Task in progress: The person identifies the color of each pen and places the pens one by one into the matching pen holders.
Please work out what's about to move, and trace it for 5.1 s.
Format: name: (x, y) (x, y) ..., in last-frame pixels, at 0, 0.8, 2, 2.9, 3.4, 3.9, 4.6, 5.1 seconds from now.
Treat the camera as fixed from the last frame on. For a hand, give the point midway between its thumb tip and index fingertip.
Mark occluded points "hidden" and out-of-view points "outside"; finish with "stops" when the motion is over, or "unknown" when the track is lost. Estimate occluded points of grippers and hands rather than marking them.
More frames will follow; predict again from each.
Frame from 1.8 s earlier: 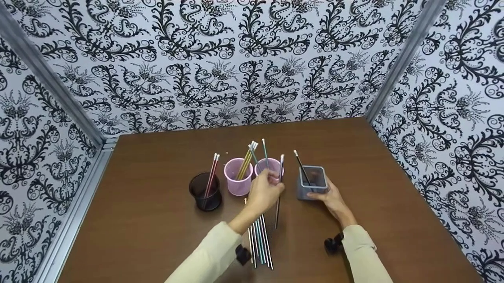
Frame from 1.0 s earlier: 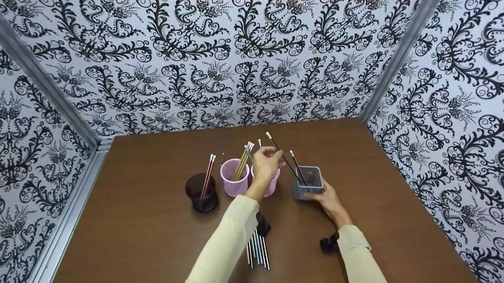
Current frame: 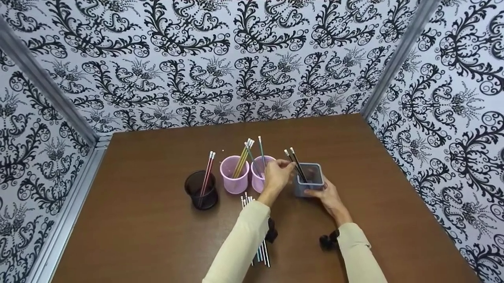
left hand: (295, 166) (299, 175) (269, 201) (231, 189) (233, 181) (236, 178) stops
right hand: (309, 184) (310, 184) (320, 188) (302, 215) (267, 226) (247, 223) stops

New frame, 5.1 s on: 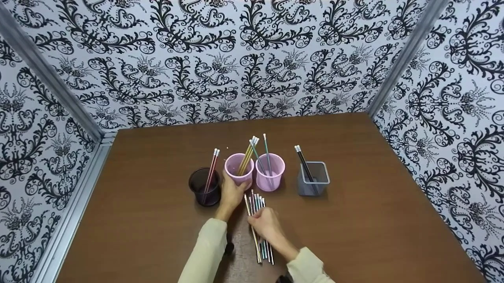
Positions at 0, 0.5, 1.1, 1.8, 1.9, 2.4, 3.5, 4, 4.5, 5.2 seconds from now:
yellow pencil with white tip: (252, 229) (269, 216) (261, 164) (248, 150) (247, 152) (247, 159) (247, 159) hidden hidden hidden
left hand: (240, 175) (240, 175) (240, 175) (240, 176) (240, 175) (241, 176) (240, 175) (238, 179) (242, 196) (252, 209)
right hand: (252, 223) (270, 210) (264, 164) (252, 152) (251, 153) (252, 162) (256, 167) (275, 181) (315, 175) (321, 177)

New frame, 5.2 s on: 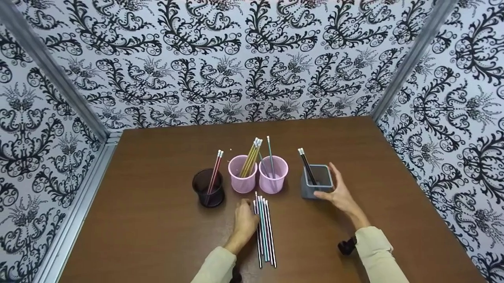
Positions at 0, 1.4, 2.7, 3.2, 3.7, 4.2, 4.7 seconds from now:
black pencil with white tip: (257, 234) (253, 236) (294, 150) (298, 159) (301, 166) (307, 168) (308, 168)
left hand: (254, 212) (255, 211) (289, 136) (292, 148) (298, 161) (304, 165) (302, 166)
right hand: (324, 180) (317, 185) stops

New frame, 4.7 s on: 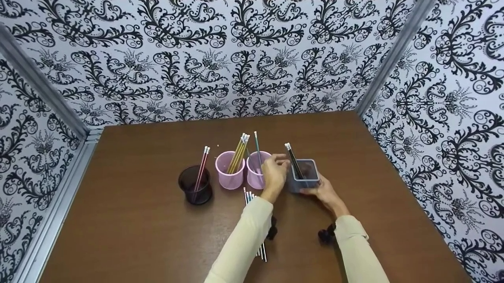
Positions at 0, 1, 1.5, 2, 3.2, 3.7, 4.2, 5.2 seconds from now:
black pencil with white tip: (265, 252) (265, 252) (262, 232) (264, 226) (282, 169) (289, 145) (292, 153) (296, 162)
left hand: (289, 161) (264, 203) (259, 210) (263, 207) (277, 154) (283, 133) (285, 142) (289, 163)

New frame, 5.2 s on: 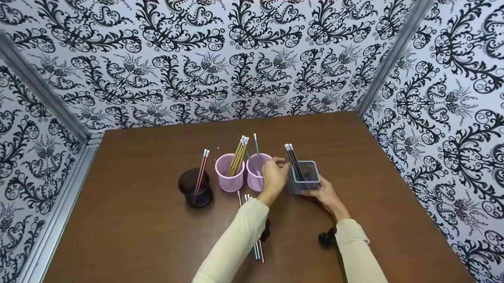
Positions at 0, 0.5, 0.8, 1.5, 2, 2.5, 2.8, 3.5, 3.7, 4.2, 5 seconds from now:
red pencil with white tip: (261, 250) (261, 250) (261, 250) (261, 250) (261, 250) (261, 250) (261, 250) (253, 230) (255, 231) (245, 212) (221, 178)
left hand: (289, 165) (282, 178) (270, 199) (231, 222) (192, 207) (190, 194) (193, 191) (200, 190) stops
right hand: (305, 184) (305, 185) (305, 184) (309, 187) (298, 210) (270, 218) (260, 217) (258, 216) (259, 215) (250, 195) (232, 160)

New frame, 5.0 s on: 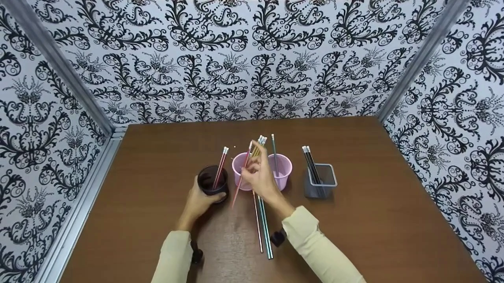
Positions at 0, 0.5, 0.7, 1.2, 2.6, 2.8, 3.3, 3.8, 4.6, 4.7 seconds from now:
red pencil with white tip: (242, 175) (232, 158) (229, 162) (223, 170) stops
red pencil with white tip: (257, 222) (257, 222) (257, 222) (257, 222) (257, 222) (257, 222) (255, 222) (247, 218) (235, 166) (234, 160)
right hand: (249, 158) (242, 145) (236, 150) (234, 158) (250, 194) (254, 199) (254, 204) (245, 195) (244, 145) (245, 141)

